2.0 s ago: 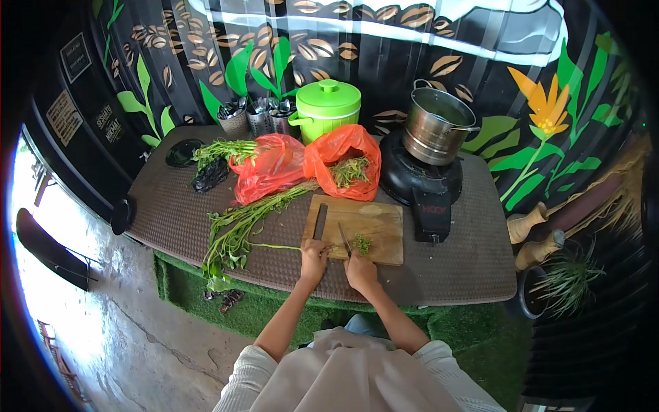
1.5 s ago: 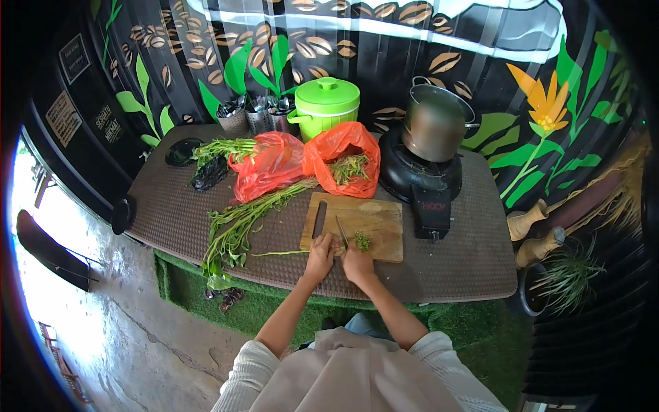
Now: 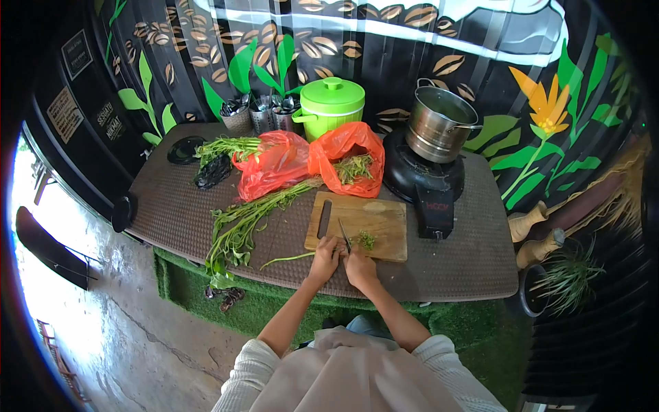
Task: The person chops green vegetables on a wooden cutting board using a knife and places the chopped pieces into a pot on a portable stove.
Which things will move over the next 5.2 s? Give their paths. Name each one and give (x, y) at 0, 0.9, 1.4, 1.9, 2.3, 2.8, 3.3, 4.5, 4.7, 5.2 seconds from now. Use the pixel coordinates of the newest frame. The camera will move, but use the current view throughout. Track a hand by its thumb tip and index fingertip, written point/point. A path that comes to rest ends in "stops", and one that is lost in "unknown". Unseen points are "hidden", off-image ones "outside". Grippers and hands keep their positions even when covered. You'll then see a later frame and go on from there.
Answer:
right hand: (346, 257)/(356, 246) (349, 253)/(359, 245) (349, 254)/(357, 251) (345, 262)/(353, 261) (342, 262)/(352, 260) (344, 252)/(352, 251) (341, 257)/(349, 254) (357, 248)/(365, 247) (358, 254)/(366, 253) (360, 259)/(368, 256)

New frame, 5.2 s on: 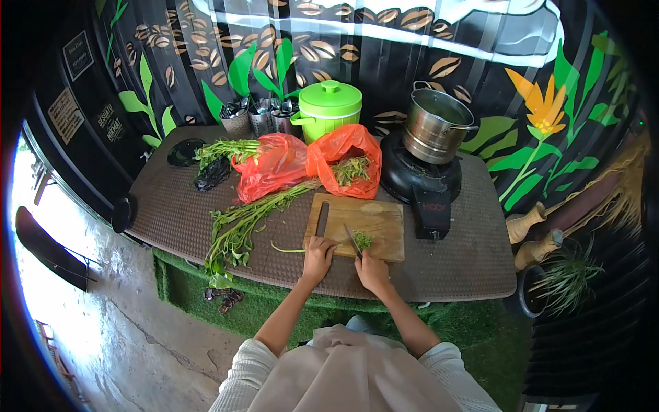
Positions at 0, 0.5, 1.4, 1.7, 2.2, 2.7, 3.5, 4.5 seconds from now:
right hand: (357, 259)/(365, 257) (354, 260)/(363, 256) (351, 257)/(361, 252) (348, 258)/(358, 254) (347, 256)/(355, 254) (349, 259)/(357, 254) (343, 262)/(353, 259) (348, 260)/(357, 256)

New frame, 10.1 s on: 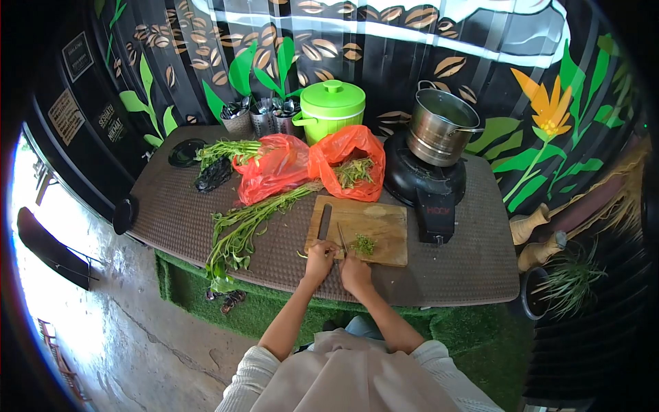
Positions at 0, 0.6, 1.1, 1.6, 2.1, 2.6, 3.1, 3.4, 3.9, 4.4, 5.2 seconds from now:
long green vegetable stem: (306, 257) (306, 257) (306, 258) (305, 257) (314, 250) (315, 252) (314, 251) (312, 251) (338, 249) stops

